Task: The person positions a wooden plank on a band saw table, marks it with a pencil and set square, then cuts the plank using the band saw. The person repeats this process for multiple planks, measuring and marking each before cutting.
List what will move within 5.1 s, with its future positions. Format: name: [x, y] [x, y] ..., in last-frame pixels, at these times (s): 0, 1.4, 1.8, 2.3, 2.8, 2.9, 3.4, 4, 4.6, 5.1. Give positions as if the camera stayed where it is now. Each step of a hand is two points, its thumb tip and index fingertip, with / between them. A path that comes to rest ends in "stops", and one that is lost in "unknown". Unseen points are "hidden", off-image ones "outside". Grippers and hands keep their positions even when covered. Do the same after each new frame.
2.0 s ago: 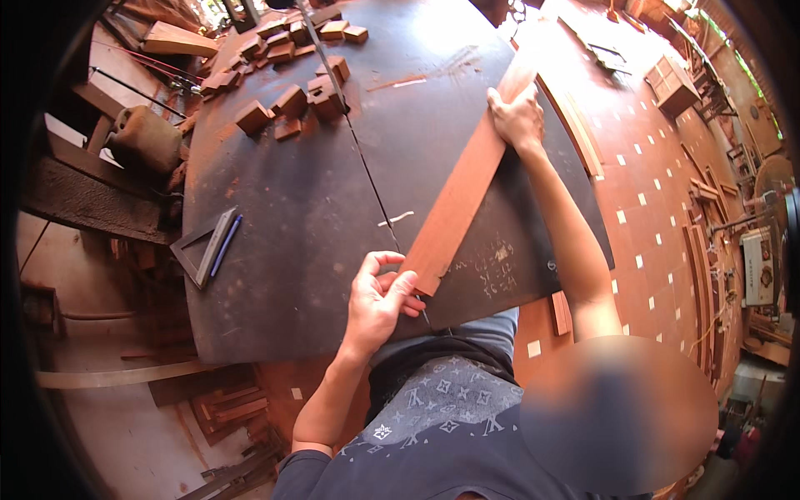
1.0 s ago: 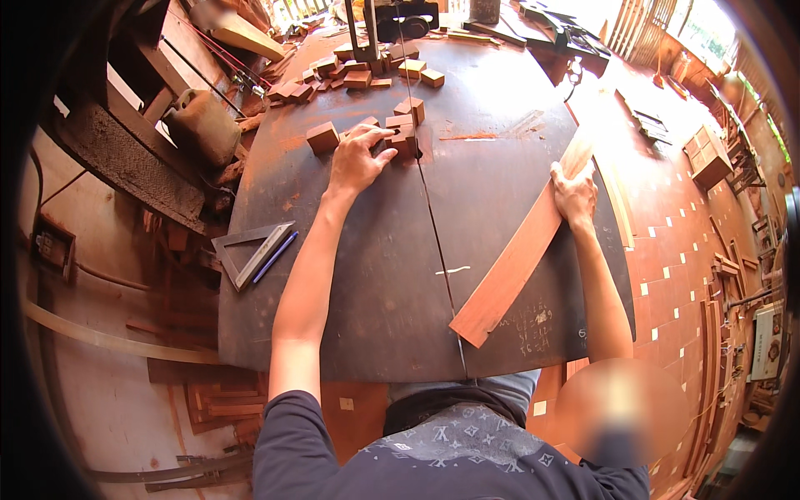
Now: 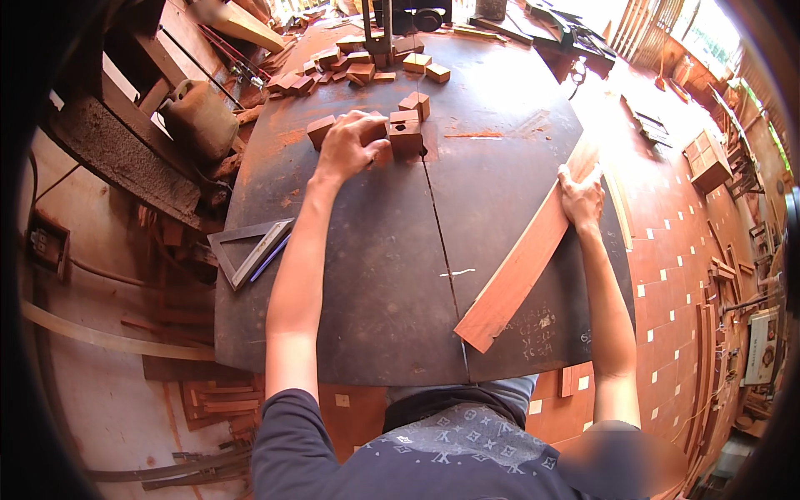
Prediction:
long wooden plank with notched end: [565, 194] [562, 193] [563, 193] [564, 191] [566, 185] [565, 191] [586, 179] [563, 210] [559, 184] [547, 227]
small wooden block with hole: [404, 132] [316, 156] [333, 163] [327, 168] [322, 173] stops
left hand: [385, 143]/[380, 120] [298, 168]/[324, 161] [315, 167]/[328, 166] [311, 124]/[308, 121] [475, 350]/[459, 284] [489, 350]/[469, 289] [477, 364]/[460, 319] [472, 373]/[473, 332] [450, 369]/[437, 365] [262, 251]/[259, 239]
right hand: [560, 168]/[594, 165] [561, 168]/[596, 165] [561, 168]/[596, 166] [559, 169]/[594, 166] [544, 169]/[585, 173] [544, 170]/[585, 174] [539, 186]/[574, 181] [533, 184]/[563, 149] [540, 180]/[567, 161] [583, 213]/[599, 195]

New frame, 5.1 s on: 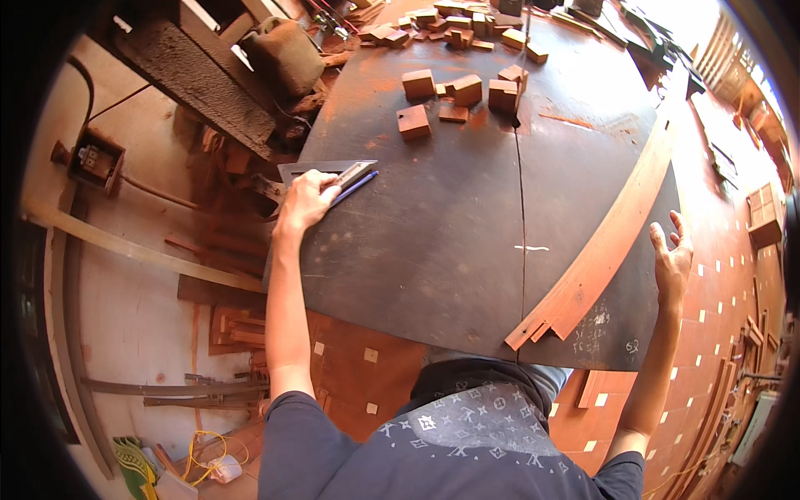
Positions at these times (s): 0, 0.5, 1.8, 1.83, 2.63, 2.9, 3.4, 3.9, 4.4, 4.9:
metal triangular set square: [328, 177] [332, 153] [564, 293] [564, 292] [566, 295] stops
left hand: [337, 187]/[335, 175] [329, 176]/[330, 162] [507, 271]/[508, 246] [509, 271]/[510, 252] [515, 293]/[522, 293] [516, 294]/[523, 295] stops
right hand: [655, 225]/[672, 213] [666, 267]/[682, 247] [593, 327]/[592, 345] [591, 326]/[590, 344] [595, 332]/[593, 351] stops

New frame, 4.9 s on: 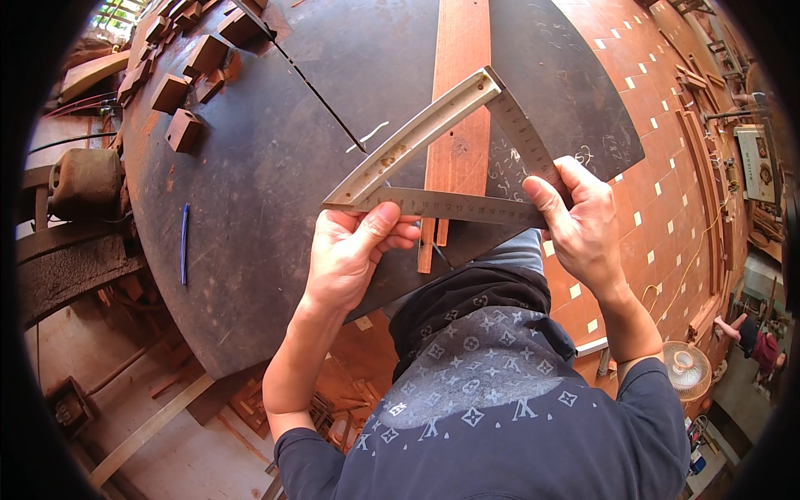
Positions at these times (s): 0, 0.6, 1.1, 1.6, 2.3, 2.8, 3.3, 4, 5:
long wooden plank with notched end: [464, 32] [464, 32] [464, 32] [464, 32] [464, 32] [464, 32] [464, 32] [491, 11] [639, 147]
metal triangular set square: [454, 157] [495, 114] [501, 110] [493, 108] [387, 223] [184, 232] [208, 240] [186, 255] [186, 255]
left hand: [387, 206]/[403, 201] [430, 253]/[450, 223] [441, 268]/[457, 221] [308, 254]/[273, 218] [340, 263]/[292, 225] [166, 272]/[157, 270] [177, 267]/[165, 256] [363, 224]/[362, 180] [531, 90]/[500, 56]
right hand: [525, 180]/[544, 197] [562, 146]/[559, 164] [568, 142]/[569, 168] [568, 137]/[567, 154] [470, 218]/[482, 207] [491, 166]/[491, 134] [461, 167]/[502, 104] [464, 200]/[523, 132] [607, 338]/[623, 295]

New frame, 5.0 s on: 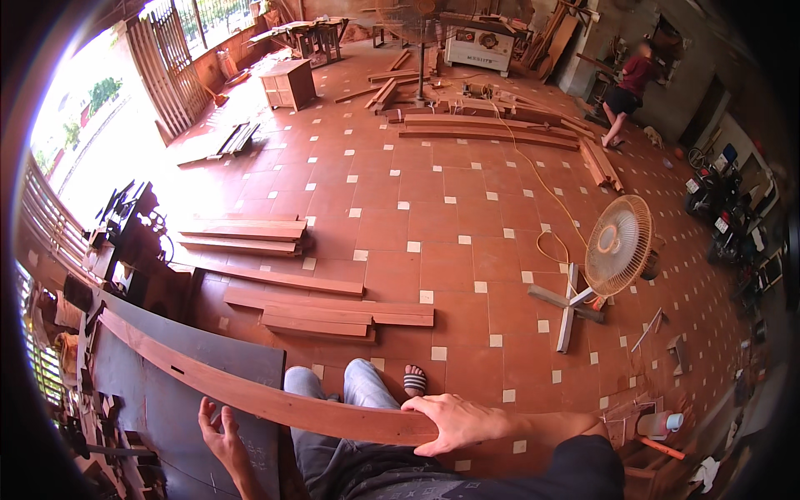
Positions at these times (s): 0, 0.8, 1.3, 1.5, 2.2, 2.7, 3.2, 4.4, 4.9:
long wooden plank with notched end: [244, 395] [222, 356] [182, 295] [217, 260] [401, 159] [362, 191] [318, 220] hidden hidden
left hand: [223, 405]/[207, 396] [199, 361]/[194, 370] [170, 338]/[189, 322] [195, 302]/[213, 293] [330, 206]/[342, 216] [360, 230]/[366, 243] [321, 244]/[324, 257] [353, 293]/[356, 295] [327, 197]/[328, 200]
right hand: [418, 449]/[403, 408] [431, 389]/[409, 351] [445, 293]/[418, 264] [472, 254]/[452, 225] [518, 151]/[522, 151] [510, 168]/[511, 166] [428, 208]/[436, 204] [366, 221]/[368, 221] [409, 163]/[411, 166]

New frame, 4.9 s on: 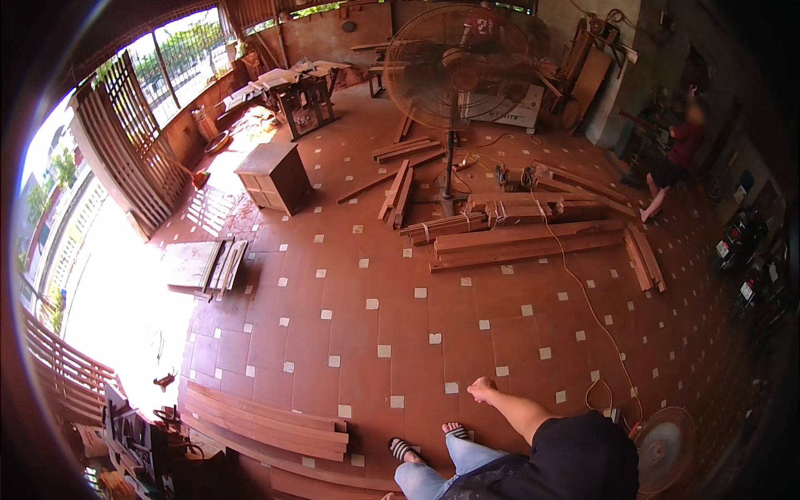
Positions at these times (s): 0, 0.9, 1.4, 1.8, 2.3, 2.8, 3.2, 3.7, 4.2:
left hand: [383, 461]/[384, 461] [365, 391]/[363, 391] [441, 391]/[436, 388] [471, 382]/[464, 381] [562, 310]/[558, 311] [605, 290]/[599, 292] [612, 294]/[608, 296] [650, 277]/[646, 279] [636, 278]/[628, 285]
right hand: [470, 390]/[472, 394] [513, 446]/[507, 452] [514, 488]/[509, 492] [508, 495]/[502, 497] [592, 425]/[586, 428] [642, 383]/[643, 384] [688, 322]/[686, 325] [651, 296]/[650, 302] [637, 296]/[634, 295]

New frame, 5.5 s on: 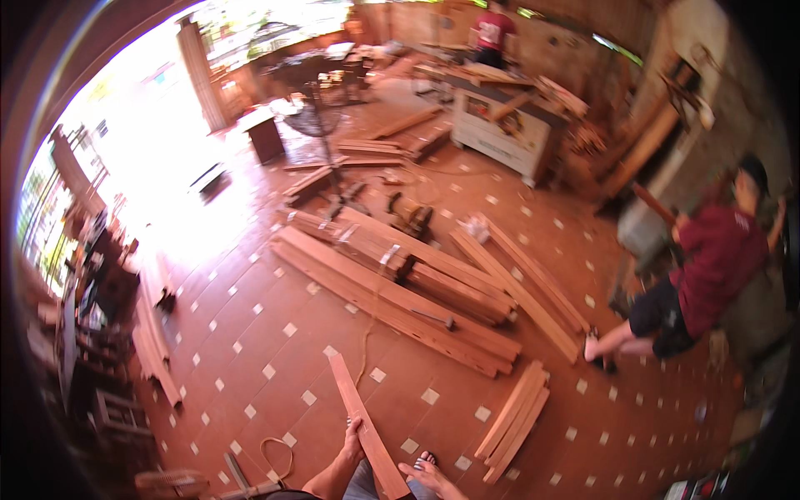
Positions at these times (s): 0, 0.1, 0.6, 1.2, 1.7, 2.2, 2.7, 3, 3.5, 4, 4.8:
pair of short wooden planks: [365, 427] [347, 419] [237, 372] [147, 314] [107, 300] [89, 295] [77, 303] [77, 307] [71, 311] stops
left hand: [359, 418]/[372, 416] [341, 406]/[355, 405] [240, 376]/[253, 368] [155, 333]/[164, 322] [113, 317]/[122, 308] [94, 308]/[100, 302] [80, 314]/[84, 307] [81, 318]/[87, 316] [108, 326]/[113, 331] [133, 347]/[141, 353] [131, 322]/[137, 329]
right hand: [402, 465]/[412, 467] [379, 450]/[395, 453] [258, 384]/[269, 382] [165, 312]/[174, 299] [117, 299]/[125, 287] [99, 289]/[103, 281] [87, 294]/[88, 290] [85, 298]/[84, 292] [81, 308]/[77, 300] [99, 283]/[96, 277] [122, 221]/[125, 218]

